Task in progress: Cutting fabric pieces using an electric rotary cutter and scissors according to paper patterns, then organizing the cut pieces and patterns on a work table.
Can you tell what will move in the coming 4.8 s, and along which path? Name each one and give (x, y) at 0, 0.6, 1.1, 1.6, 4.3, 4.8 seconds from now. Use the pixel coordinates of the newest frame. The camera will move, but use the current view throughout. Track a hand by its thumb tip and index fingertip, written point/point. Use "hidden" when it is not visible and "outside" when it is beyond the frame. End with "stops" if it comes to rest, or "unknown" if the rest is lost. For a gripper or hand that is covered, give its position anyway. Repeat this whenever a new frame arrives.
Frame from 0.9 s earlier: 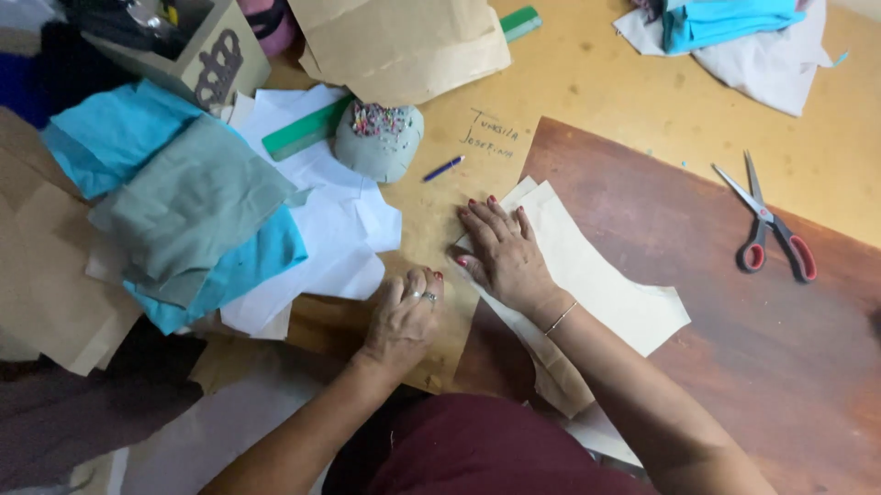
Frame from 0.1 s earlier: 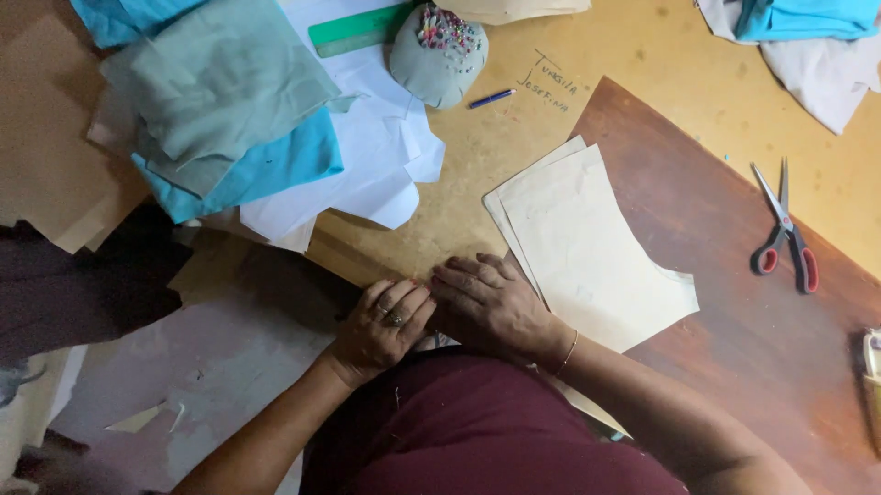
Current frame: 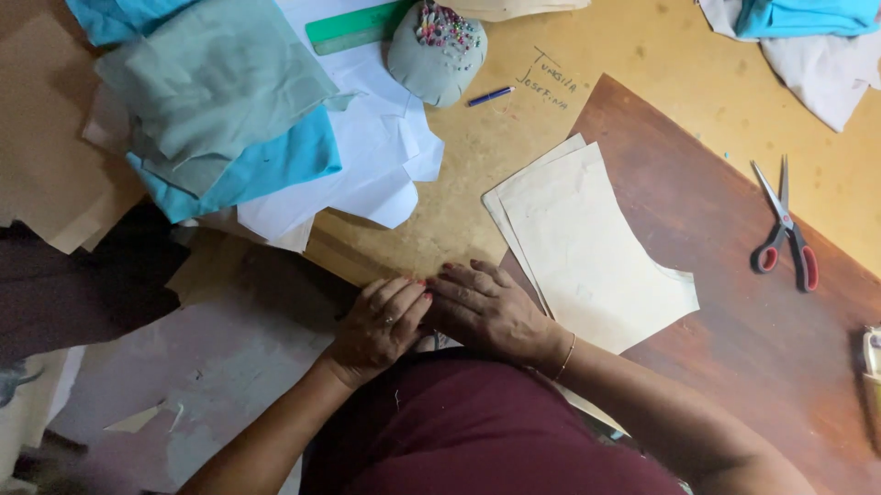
beige paper pattern pieces: (585, 258) (585, 258) (585, 258) (590, 209) hidden hidden
left hand: (423, 317)/(432, 296) (439, 333)/(444, 308) (545, 203)/(520, 175) (532, 217)/(510, 172) unknown
right hand: (437, 315)/(426, 298) (449, 346)/(441, 344) (596, 246)/(586, 235) (554, 213)/(549, 221) unknown

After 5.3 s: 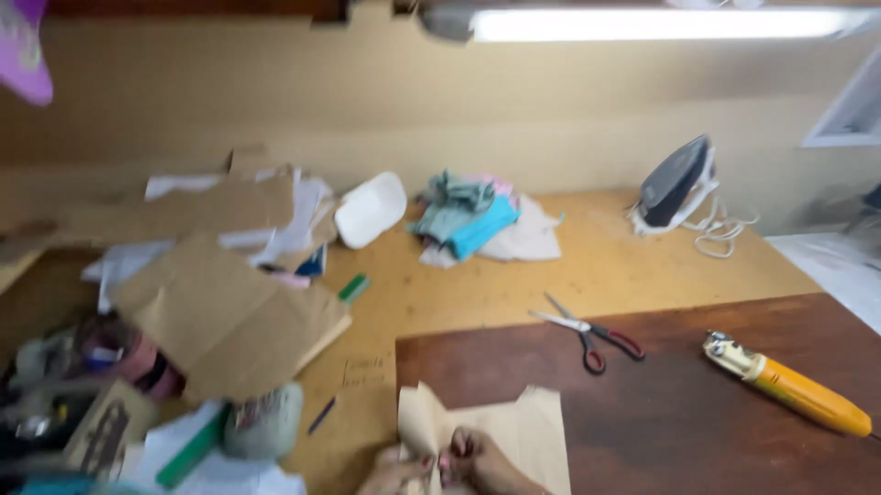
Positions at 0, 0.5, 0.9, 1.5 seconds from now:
beige paper pattern pieces: (489, 440) (481, 469) (446, 461) (423, 359)
left hand: (432, 461)/(433, 450) outside/(434, 476) outside/(404, 485) (317, 472)/(346, 456)
right hand: (446, 474)/(466, 450) (493, 451)/(516, 394) (504, 443)/(526, 381) (467, 372)/(476, 361)

